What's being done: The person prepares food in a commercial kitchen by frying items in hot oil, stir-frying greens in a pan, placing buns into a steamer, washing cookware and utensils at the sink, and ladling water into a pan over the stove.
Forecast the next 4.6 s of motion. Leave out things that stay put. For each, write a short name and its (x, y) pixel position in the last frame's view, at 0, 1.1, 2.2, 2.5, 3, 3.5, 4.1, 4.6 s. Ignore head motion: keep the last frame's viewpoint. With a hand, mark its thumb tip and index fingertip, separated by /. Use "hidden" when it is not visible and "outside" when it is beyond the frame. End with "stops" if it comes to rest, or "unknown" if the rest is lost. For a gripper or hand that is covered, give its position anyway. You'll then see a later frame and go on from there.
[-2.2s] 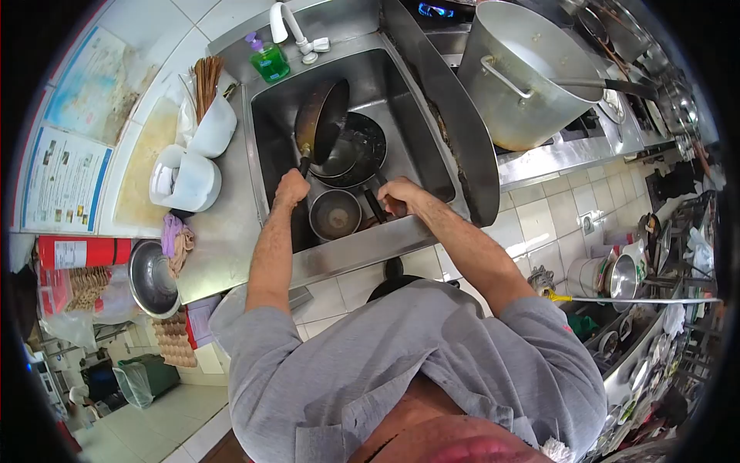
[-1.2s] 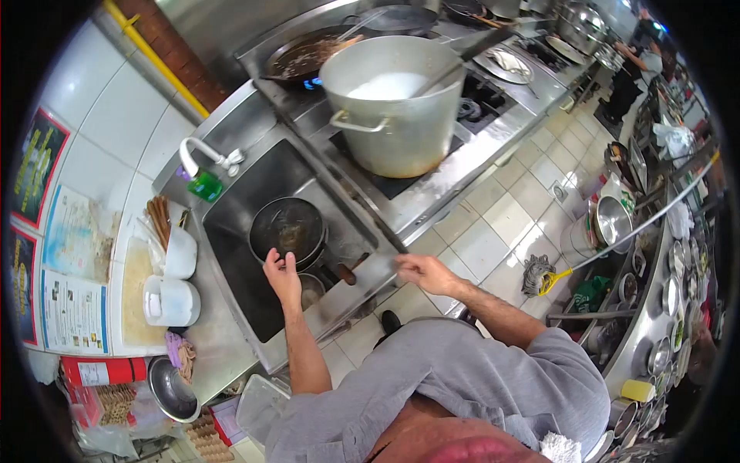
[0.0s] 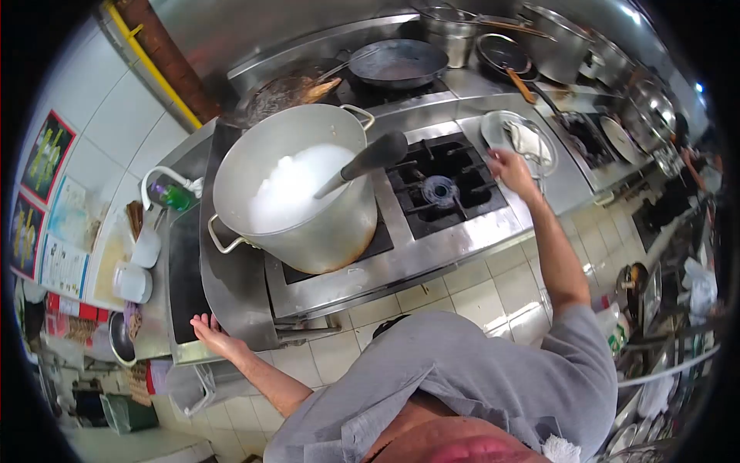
wire mesh skimmer: (281, 95) (282, 96) (314, 41) (315, 55) (320, 55) (305, 52) (478, 53) (514, 57)
left hand: (191, 322)/(197, 315) (443, 378)/(444, 382) (430, 360)/(427, 367) (428, 362)/(425, 368) (435, 364)/(431, 370) (424, 354)/(421, 360) (404, 343)/(400, 347) (425, 337)/(416, 343)
right hand: (490, 163)/(488, 153) (362, 52)/(357, 50) (412, 41)/(412, 37) (415, 59)/(416, 55) (410, 70)/(411, 72) (400, 83)/(399, 80) (545, 101)/(540, 99) (556, 103)/(557, 104)

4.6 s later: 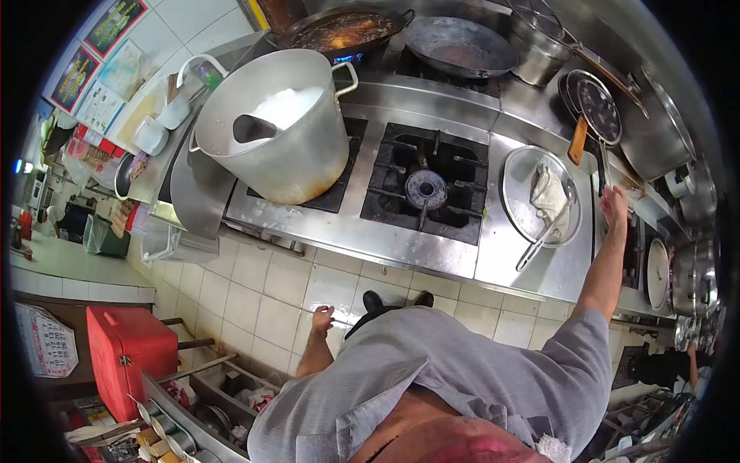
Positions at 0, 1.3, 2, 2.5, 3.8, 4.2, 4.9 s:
bunch of spring rolls: hidden outside outside (488, 449) (343, 275) (337, 289) (410, 232)
left hand: (333, 307)/(327, 306) (410, 343)/(410, 340) (404, 352)/(405, 346) outside/(499, 460) (329, 260)/(337, 241) (318, 269)/(325, 251) (381, 194)/(427, 199)
right hand: (608, 183)/(609, 185) outside outside outside (376, 19)/(385, 9) (368, 21)/(368, 19) (414, 217)/(391, 209)

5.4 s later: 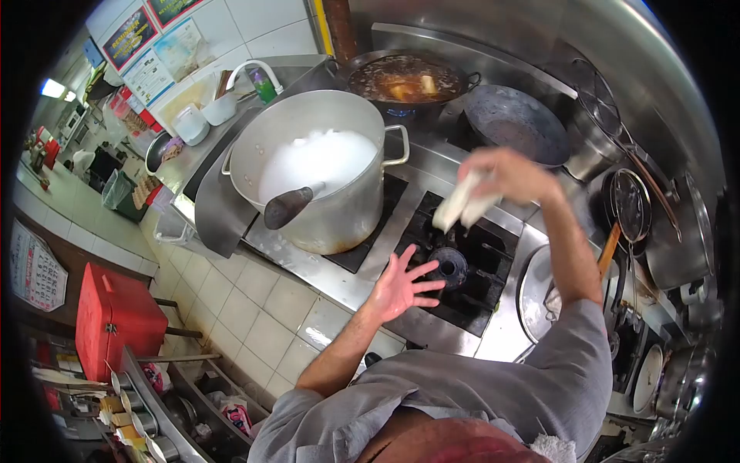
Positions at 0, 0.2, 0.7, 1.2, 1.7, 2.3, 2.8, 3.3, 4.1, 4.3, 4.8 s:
black frying pan: hidden hidden hidden hidden hidden hidden (240, 178) (240, 178) (248, 156) (269, 168) (268, 168)
bunch of spring rolls: (465, 200) (431, 83) (366, 89) (397, 100) hidden hidden hidden hidden hidden hidden hidden
left hand: (389, 255)/(416, 248) (357, 297)/(372, 283) (317, 408)/(318, 407) (332, 388)/(327, 388) (305, 379)/(300, 376) (313, 381)/(305, 377) (245, 379)/(245, 380) (189, 313)/(190, 310) (208, 185)/(214, 181) (233, 199)/(240, 194) (238, 205)/(238, 211)
right hand: (474, 195)/(462, 178) (439, 81)/(432, 68) (366, 85)/(364, 80) (469, 31)/(457, 12) (549, 358)/(558, 345) (506, 344)/(522, 336) (227, 330)/(226, 319) (194, 156)/(203, 149) (285, 93)/(286, 95) (279, 96)/(289, 93) (245, 169)/(260, 162)

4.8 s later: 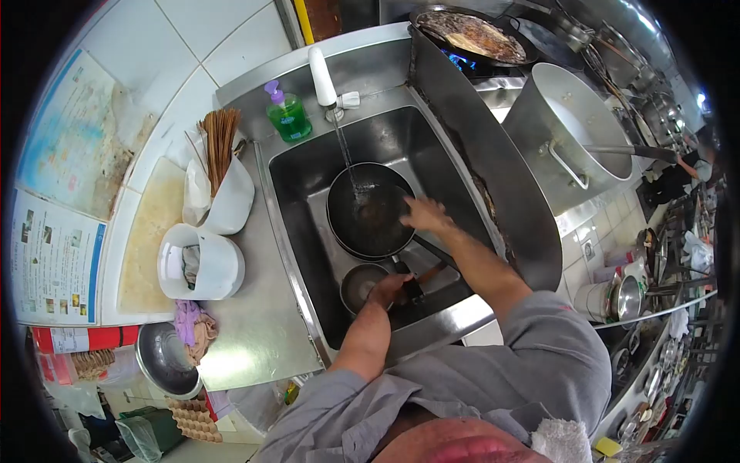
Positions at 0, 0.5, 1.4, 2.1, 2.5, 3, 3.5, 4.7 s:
black frying pan: (371, 211) (370, 218) (349, 246) (352, 228) (355, 204) (347, 218) (348, 209) (344, 212)
gray scouring cloth: (190, 264) (190, 264) (201, 264) (300, 192) (356, 233) (369, 225) (356, 229) (188, 259)
left hand: (412, 273)/(413, 280) (389, 266)/(383, 274) (352, 310)/(351, 304) (354, 307)/(347, 300) (370, 306)/(362, 299) (375, 305)/(367, 296) (375, 294)/(366, 288) (365, 283)/(361, 286)
right hand: (404, 221)/(406, 197) (457, 262)/(446, 248) (209, 267)/(196, 269) (289, 185)/(282, 162) (351, 250)/(348, 232) (350, 263)/(339, 252) (369, 229)/(363, 222) (220, 200)/(219, 194)

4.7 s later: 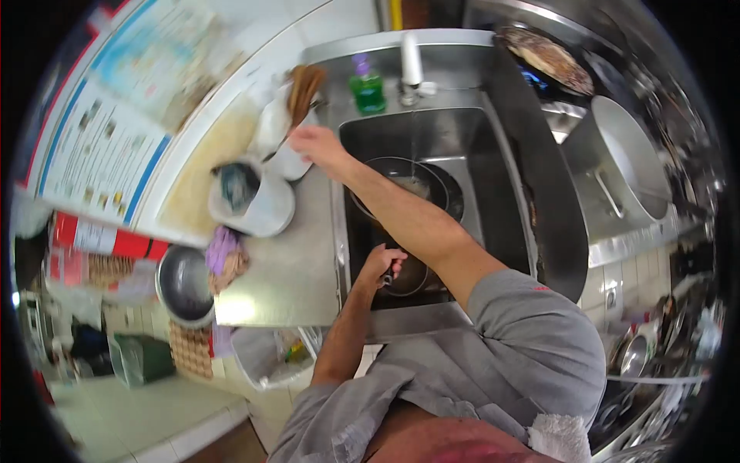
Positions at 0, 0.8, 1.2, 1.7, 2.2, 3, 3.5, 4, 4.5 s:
black frying pan: (399, 188) (450, 141) (450, 141) (423, 184) (404, 181) (439, 188) (431, 177) (444, 173) (450, 171)
left hand: (405, 253)/(401, 255) (420, 102)/(428, 105) (420, 106)/(422, 106) (434, 228)/(429, 231) (417, 248)/(411, 244) (443, 261)/(436, 255) (436, 253)/(429, 248) (436, 249)/(432, 246) (427, 252)/(423, 250)
right hand: (296, 139)/(295, 135) (418, 96)/(412, 96) (442, 106)/(438, 100) (413, 103)/(419, 98) (422, 86)/(424, 86) (410, 161)/(411, 164) (442, 164)/(440, 157) (399, 156)/(402, 158) (411, 130)/(406, 130)

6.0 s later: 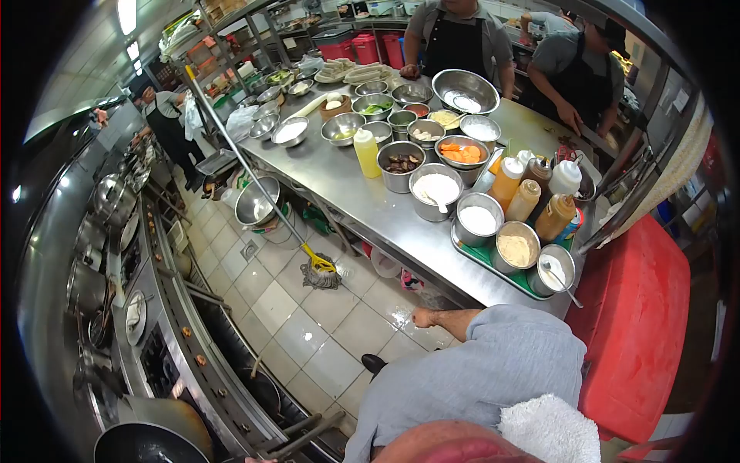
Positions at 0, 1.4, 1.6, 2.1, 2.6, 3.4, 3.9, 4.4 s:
black frying pan: (150, 444) (144, 311) (141, 318) (137, 323) hidden hidden hidden hidden
long white peeled radish: (308, 108) (308, 108) (308, 108) (308, 108) (305, 112) (309, 97) (384, 44) (508, 108)
left hand: (241, 451)/(240, 456) (163, 308)/(166, 313) (153, 310)/(156, 314) (148, 323)/(151, 323) (188, 319)/(191, 320) (225, 275)/(227, 278) (232, 256)/(232, 260) (233, 232)/(232, 234)
right hand: (420, 323)/(417, 324) (290, 242)/(288, 241) (264, 224)/(263, 223) (279, 105)/(280, 103) (303, 106)/(302, 106) (308, 90)/(309, 91) (380, 46)/(382, 37) (502, 108)/(513, 108)

